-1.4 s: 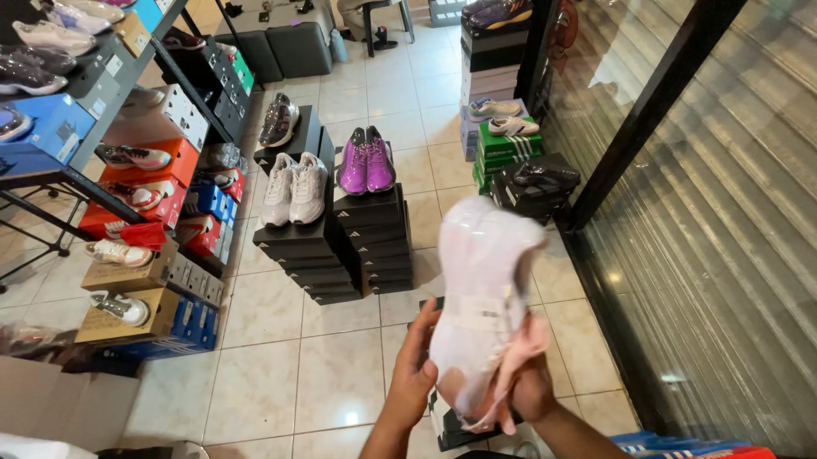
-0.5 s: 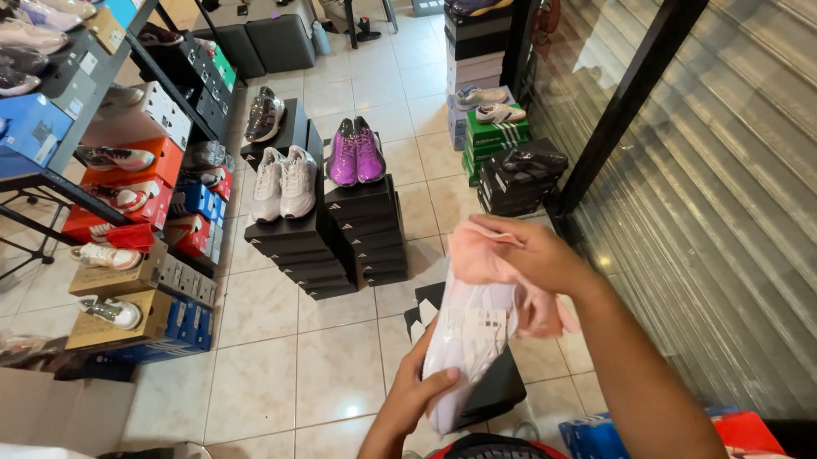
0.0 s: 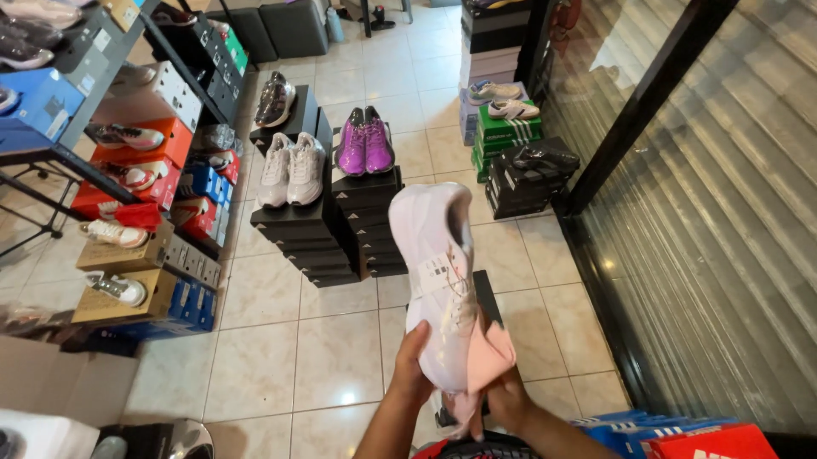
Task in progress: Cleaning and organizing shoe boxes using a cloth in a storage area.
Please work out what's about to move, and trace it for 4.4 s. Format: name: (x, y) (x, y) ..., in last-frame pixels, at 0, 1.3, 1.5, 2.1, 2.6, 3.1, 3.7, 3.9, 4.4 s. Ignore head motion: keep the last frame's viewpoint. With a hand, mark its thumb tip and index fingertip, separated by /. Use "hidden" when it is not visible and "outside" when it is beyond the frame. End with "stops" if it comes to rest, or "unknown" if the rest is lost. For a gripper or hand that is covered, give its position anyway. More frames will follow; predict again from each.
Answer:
white plastic-wrapped sneaker: (438, 283) (369, 276) (403, 316) (482, 415) outside outside outside stops
pink cloth: (483, 367) (430, 387) (462, 377) (498, 448) outside outside outside outside (459, 356)
left hand: (421, 328)/(444, 311) (415, 354)/(366, 294) (401, 375)/(384, 311) (449, 447)/(436, 423) outside outside/(647, 439) (597, 457)/(581, 426) (465, 433)/(462, 416) (412, 381)/(396, 370)
right hand: (476, 323)/(472, 303) (423, 374)/(442, 302) (443, 354)/(446, 310) (509, 405)/(498, 405) outside outside outside outside/(574, 455) (444, 398)/(451, 366)

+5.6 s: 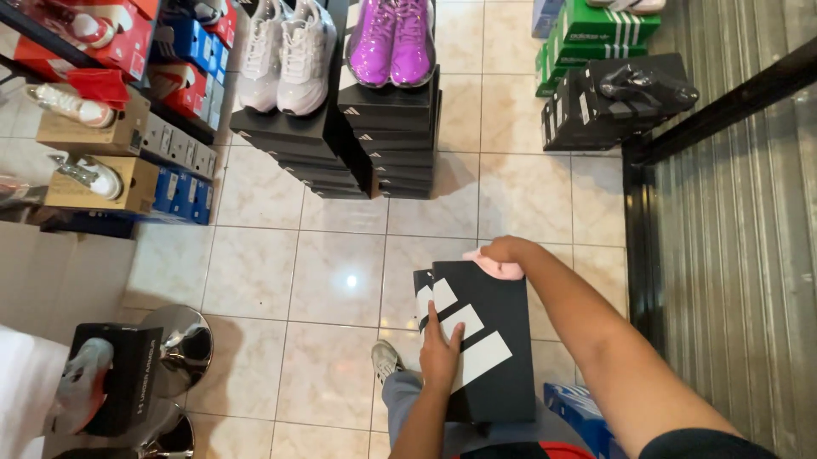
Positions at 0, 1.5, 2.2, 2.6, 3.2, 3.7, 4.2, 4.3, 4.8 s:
pink cloth: (493, 264) (539, 399) (427, 457) (411, 392) (411, 318) (397, 351) (437, 384) (432, 386) (419, 393)
black Adidas shoe box: (477, 339) (483, 340) (447, 371) (447, 371) (460, 336) (459, 317) (469, 331) (469, 331) (460, 331)
left hand: (461, 325)/(428, 303) (461, 325)/(428, 305) (421, 385)/(409, 349) (406, 373)/(413, 362) (410, 320)/(411, 295) (388, 341)/(386, 328) (447, 370)/(448, 345) (436, 363)/(441, 353) (430, 365)/(432, 345)
right hand: (485, 250)/(491, 263) (543, 380)/(530, 373) (448, 455)/(441, 445) (467, 396)/(477, 377) (476, 374)/(515, 330) (478, 348)/(513, 312) (438, 362)/(455, 332) (455, 356)/(463, 331) (486, 367)/(520, 337)

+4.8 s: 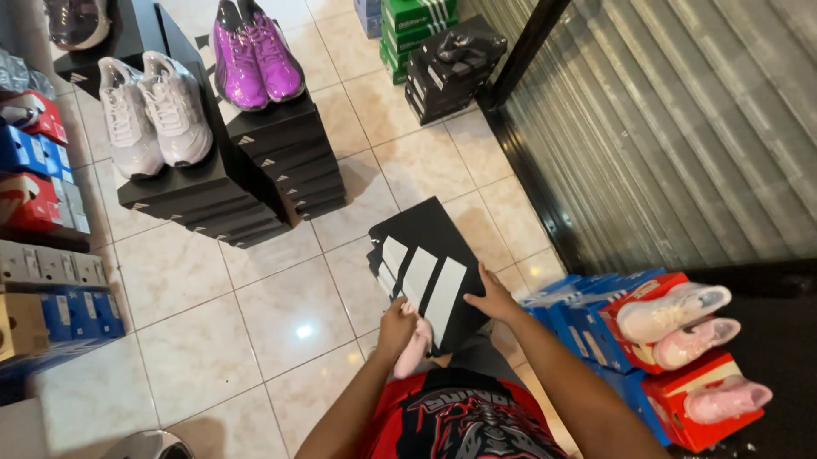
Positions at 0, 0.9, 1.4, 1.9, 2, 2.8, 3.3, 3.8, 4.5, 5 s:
pink cloth: (414, 344) (452, 251) (455, 286) (497, 316) (483, 331) (388, 363) (383, 405) (336, 371) (356, 425) outside
black Adidas shoe box: (429, 274) (404, 261) (424, 296) (424, 285) (429, 280) (413, 277) (409, 317) (402, 338) (448, 385) outside
left hand: (414, 314)/(408, 298) (464, 264)/(448, 236) (464, 299)/(455, 279) (501, 337)/(501, 314) (485, 348)/(491, 328) (405, 322)/(393, 320) (413, 374)/(407, 393) (366, 335)/(331, 308) (390, 390)/(381, 383) outside/(473, 449)
right hand: (462, 296)/(480, 262) (505, 302)/(486, 257) (520, 333)/(498, 290) (520, 323)/(497, 284) (513, 326)/(503, 285) (456, 300)/(484, 280) (447, 334)/(468, 321) (448, 318)/(470, 286) (511, 416)/(529, 399) outside

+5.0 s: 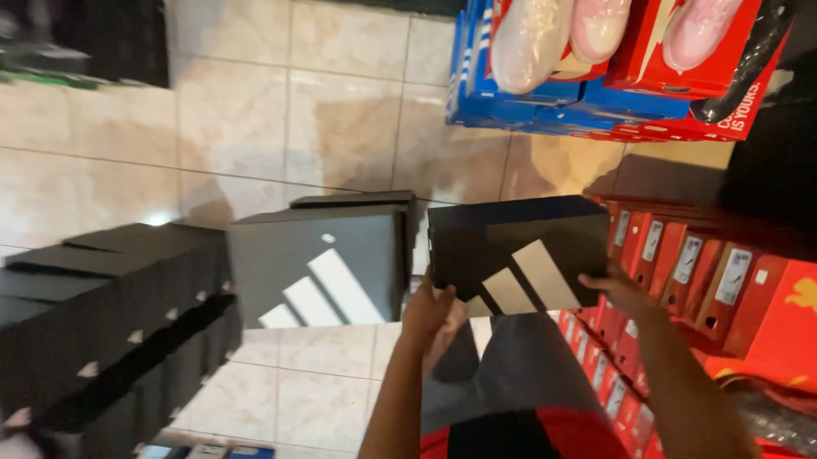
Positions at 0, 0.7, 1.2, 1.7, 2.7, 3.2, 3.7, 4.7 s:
pink cloth: (446, 329) (445, 191) (468, 245) (316, 279) (255, 256) (229, 276) (300, 210) (350, 286)
black Adidas shoe box: (517, 255) (478, 149) (320, 273) stops
black Adidas shoe box: (317, 270) (317, 270) (317, 270) (317, 270) (320, 246) (317, 256) (311, 260) (263, 267)
left hand: (459, 287)/(431, 268) (438, 174)/(424, 162) (449, 254)/(455, 237) (300, 296)/(282, 319) (282, 291)/(265, 304) (285, 298)/(268, 312) (281, 302)/(266, 316) (308, 298)/(312, 296)
right hand: (577, 277)/(577, 253) (514, 169)/(524, 155) (470, 261)/(471, 238) (334, 290)/(315, 276) (238, 260)/(247, 248) (270, 287)/(242, 290) (282, 205)/(283, 211) (366, 268)/(351, 267)

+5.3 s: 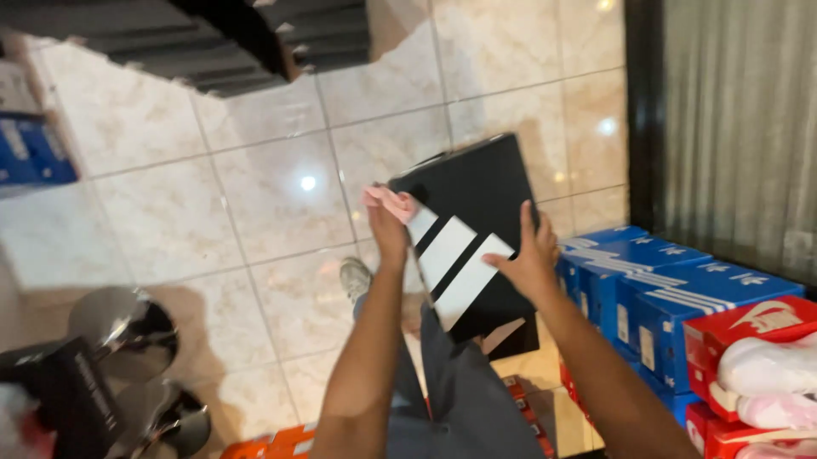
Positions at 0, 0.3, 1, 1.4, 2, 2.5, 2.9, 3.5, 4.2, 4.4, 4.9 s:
pink cloth: (389, 201) (422, 306) (479, 271) (430, 157) (508, 315) (533, 311) (501, 370) (526, 269) (536, 251) (534, 165) (266, 300)
black Adidas shoe box: (467, 236) (480, 234) (474, 227) (474, 227) (474, 227) (458, 266) (444, 266) (441, 212) (443, 210) (448, 206) (385, 247)
left hand: (380, 197)/(375, 185) (415, 302)/(424, 299) (438, 269)/(404, 236) (435, 262)/(404, 228) (434, 271)/(404, 245) (443, 321)/(412, 272) (509, 352)/(507, 330) (546, 304)/(557, 276) (554, 252)/(535, 204) (563, 181)/(547, 134) (237, 279)/(260, 269)
right hand: (482, 259)/(527, 201) (487, 256)/(536, 203) (473, 291)/(470, 262) (408, 164)/(407, 149) (512, 333)/(487, 311) (541, 304)/(573, 273) (524, 368)/(573, 297) (589, 328)/(595, 253) (584, 333)/(586, 256) (580, 335)/(587, 258) (412, 358)/(425, 301)

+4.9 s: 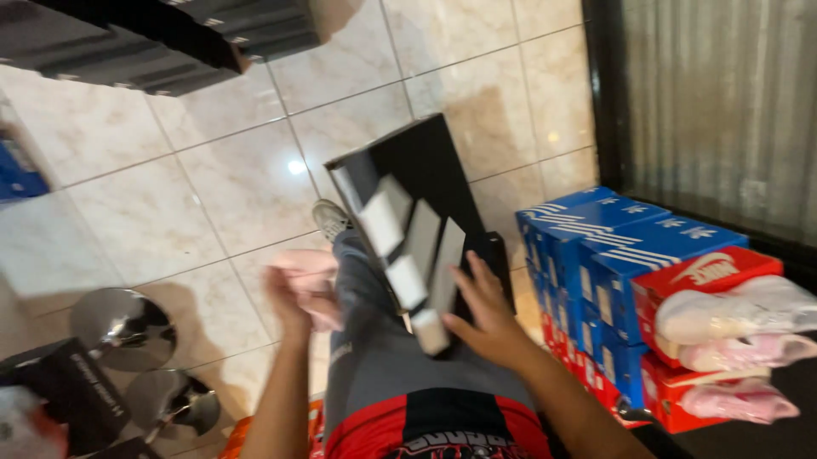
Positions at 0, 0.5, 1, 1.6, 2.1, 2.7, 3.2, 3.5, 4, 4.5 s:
pink cloth: (306, 283) (314, 212) (362, 183) outside outside outside outside (520, 120) (570, 230) (585, 250)
black Adidas shoe box: (408, 223) (422, 219) (474, 231) (527, 230) (632, 78) outside outside (682, 234) (606, 291) (647, 282)
left hand: (280, 267)/(298, 257) (371, 195)/(359, 166) (388, 166)/(388, 173) outside outside outside outside (557, 149)/(543, 153) (603, 253)/(583, 240) (618, 258)/(604, 252)
right hand: (444, 318)/(449, 268) (475, 291)/(528, 271) (507, 288)/(518, 289) (649, 387)/(613, 355) (770, 270)/(706, 251) outside (730, 138)/(721, 166) (668, 267)/(654, 288) (598, 315)/(600, 324) (632, 311)/(656, 322)

